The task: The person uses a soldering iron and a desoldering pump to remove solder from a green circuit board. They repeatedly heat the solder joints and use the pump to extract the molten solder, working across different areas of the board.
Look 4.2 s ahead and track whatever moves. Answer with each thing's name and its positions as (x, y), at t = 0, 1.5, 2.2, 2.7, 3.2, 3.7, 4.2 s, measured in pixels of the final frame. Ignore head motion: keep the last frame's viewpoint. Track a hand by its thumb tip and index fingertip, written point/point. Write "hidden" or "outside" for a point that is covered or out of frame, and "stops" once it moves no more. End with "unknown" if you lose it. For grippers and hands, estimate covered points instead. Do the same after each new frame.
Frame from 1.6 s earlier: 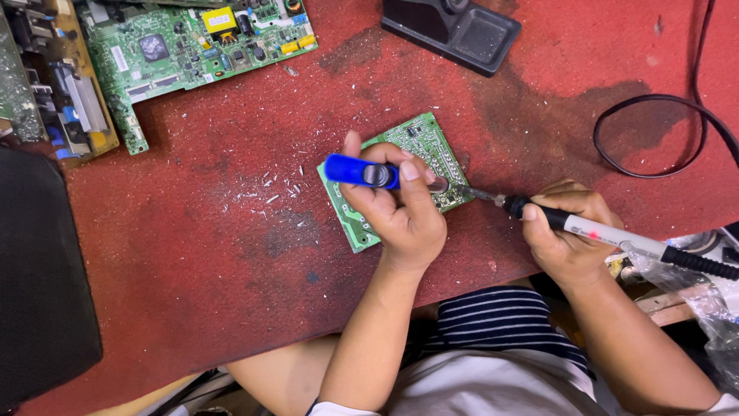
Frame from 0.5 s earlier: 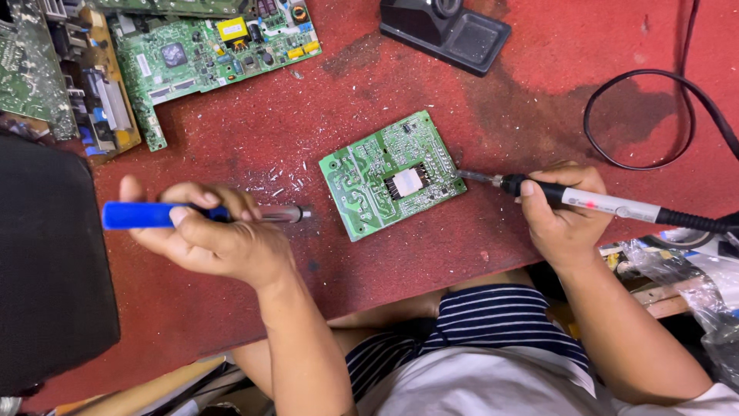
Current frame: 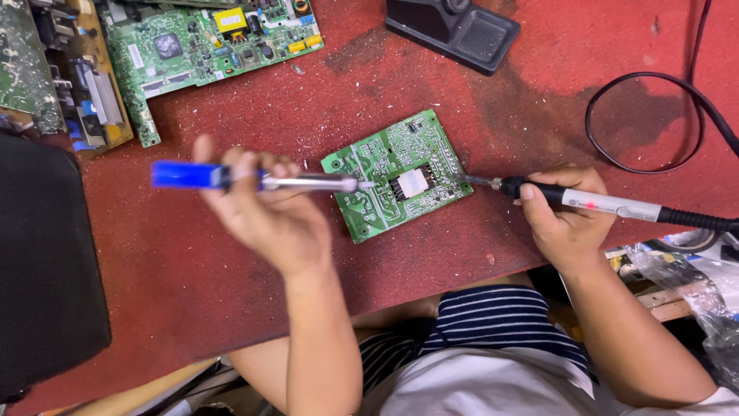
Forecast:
blue and silver desoldering pump: (261, 180) (235, 263) (187, 269) (171, 278) (330, 179) (356, 168) (361, 169)
white and black soldering iron: (583, 200) (425, 217) (364, 230) (443, 180) (588, 166) (582, 169) (581, 177)
left hand: (253, 159)/(205, 142) (225, 258)/(165, 239) (171, 264)/(118, 249) (155, 273)/(103, 265) (330, 166)/(277, 147) (350, 155)/(299, 135) (361, 157)/(308, 138)
right hand: (527, 184)/(544, 180) (378, 226)/(388, 189) (330, 229)/(329, 204) (390, 169)/(395, 139) (552, 157)/(542, 157) (536, 163)/(533, 163) (524, 171)/(528, 168)

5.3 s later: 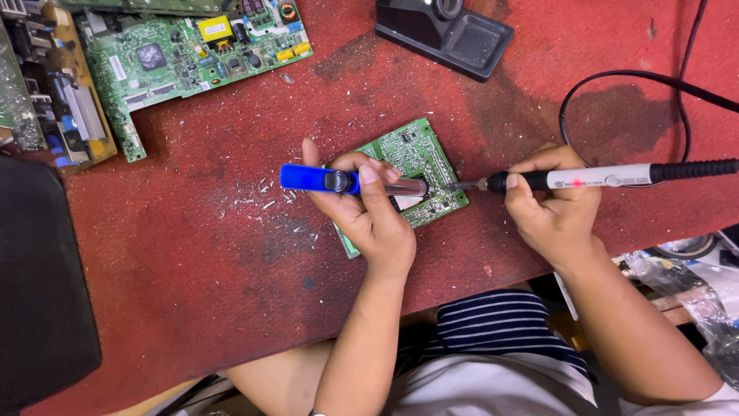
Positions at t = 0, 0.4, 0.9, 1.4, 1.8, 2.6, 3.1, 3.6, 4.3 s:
blue and silver desoldering pump: (359, 183) (360, 183) (360, 184) (353, 188) (351, 189) (364, 187) (449, 170) (217, 250) (232, 235)
white and black soldering iron: (574, 179) (561, 173) (560, 166) (550, 157) (544, 147) (576, 160) (616, 149) (600, 159) (592, 161)
left hand: (362, 171)/(306, 148) (362, 172)/(306, 149) (363, 171)/(306, 150) (357, 175)/(302, 155) (352, 176)/(302, 157) (366, 174)/(315, 152) (472, 172)/(440, 120) (130, 288)/(225, 245) (212, 232)/(175, 211)
right hand: (513, 173)/(518, 172) (503, 171)/(507, 170) (502, 168)/(508, 166) (491, 160)/(499, 160) (486, 157)/(495, 156) (516, 163)/(517, 159) (578, 138)/(581, 142) (546, 152)/(544, 156) (537, 153)/(540, 156)

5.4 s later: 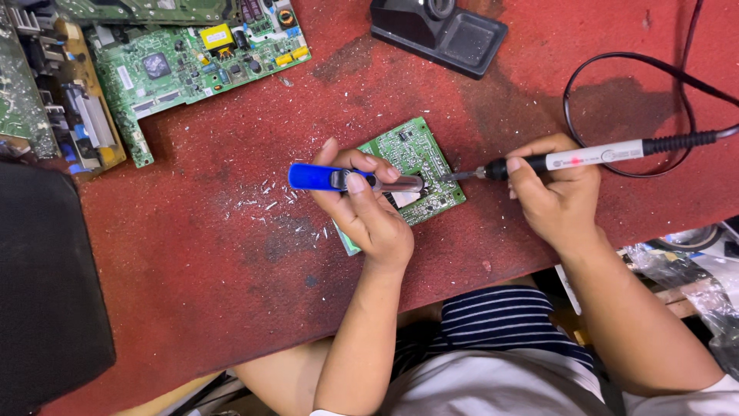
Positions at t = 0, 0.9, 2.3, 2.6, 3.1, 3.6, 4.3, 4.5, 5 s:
white and black soldering iron: (572, 158) (552, 144) (562, 215) (568, 208) (569, 206) (569, 197) (564, 175) (563, 169) (550, 146)
left hand: (351, 180)/(331, 149) (353, 182)/(333, 149) (376, 176)/(328, 149) stops
right hand: (511, 157)/(514, 160) (493, 152)/(497, 151) (510, 195)/(515, 190) (513, 188)/(518, 183) (518, 189)/(522, 182) (516, 181)/(518, 180) (508, 168)/(511, 169) (506, 164)/(511, 166) (488, 154)/(494, 157)

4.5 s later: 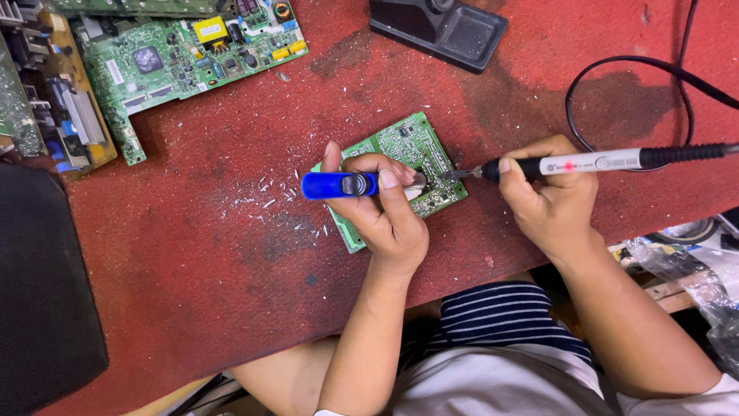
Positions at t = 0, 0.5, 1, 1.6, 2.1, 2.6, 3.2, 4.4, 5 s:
blue and silver desoldering pump: (373, 184) (370, 183) (351, 185) (354, 182) (361, 181) (377, 177) (289, 169) (209, 227) (148, 301)
white and black soldering iron: (565, 164) (552, 141) (551, 143) (559, 139) (561, 138) (565, 140) (605, 139) (543, 186) (357, 244)
left hand: (386, 173)/(334, 146) (381, 175)/(333, 149) (358, 176)/(303, 155) (357, 173)/(305, 153) (368, 170)/(314, 149) (386, 169)/(336, 144) (326, 161)/(276, 121) (150, 227)/(160, 190) (81, 318)/(75, 281)
right hand: (507, 160)/(512, 161) (490, 149)/(495, 152) (491, 150)/(497, 154) (496, 148)/(499, 152) (499, 146)/(505, 150) (505, 145)/(502, 153) (556, 127)/(553, 134) (489, 174)/(492, 145) (307, 262)/(308, 217)

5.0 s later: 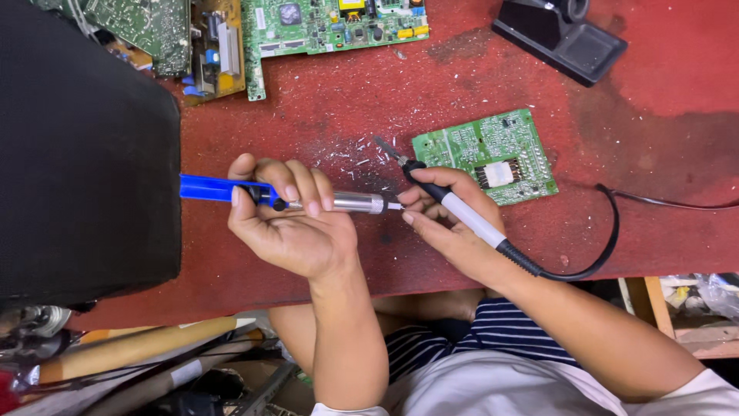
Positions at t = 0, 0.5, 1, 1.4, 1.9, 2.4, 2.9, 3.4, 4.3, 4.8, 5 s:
blue and silver desoldering pump: (289, 198) (272, 207) (301, 212) (452, 153) (475, 129) (482, 134) (471, 138) (479, 137) (484, 138) stops
white and black soldering iron: (457, 207) (439, 208) (537, 180) (707, 156) (686, 173) (680, 177) (687, 188) (670, 186) (662, 145) (650, 134) (647, 131)
left hand: (236, 195)/(245, 160) (222, 207)/(231, 173) (259, 221)/(268, 180) (458, 147)/(437, 119) (485, 114)/(463, 90) (491, 123)/(468, 99) (478, 126)/(454, 103) (487, 126)/(465, 104) (493, 129)/(474, 104) stops
right hand: (406, 213)/(417, 173) (395, 207)/(402, 176) (496, 153)/(493, 142) (682, 142)/(655, 124) (628, 160)/(622, 160) (624, 161)/(616, 161) (637, 168)/(631, 163) (613, 169)/(608, 167) (598, 144)/(598, 146) (589, 136)/(593, 136) (585, 134)/(591, 133)

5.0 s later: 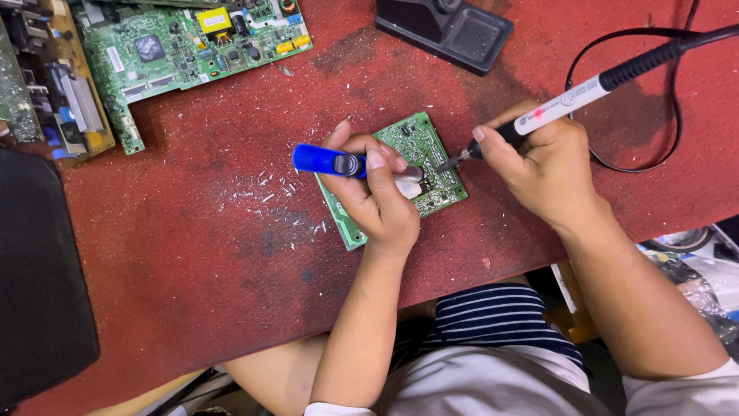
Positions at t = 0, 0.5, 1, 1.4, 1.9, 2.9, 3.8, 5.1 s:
blue and silver desoldering pump: (366, 166) (366, 168) (365, 168) (366, 170) (365, 170) (350, 169) (346, 168) (488, 139)
white and black soldering iron: (537, 118) (534, 109) (528, 103) (547, 117) (576, 136) (567, 135) (572, 149) (638, 132)
left hand: (370, 154)/(345, 129) (372, 155)/(346, 130) (371, 156)/(345, 130) (373, 159)/(349, 134) (372, 159)/(346, 134) (357, 155)/(318, 137) (346, 156)/(310, 136) (500, 143)/(500, 97)
right hand: (479, 130)/(485, 127) (477, 127)/(479, 117) (475, 120)/(481, 117) (508, 121)/(513, 119) (550, 129)/(550, 134) (529, 128)/(527, 145) (538, 138)/(538, 149) (622, 115)/(608, 127)

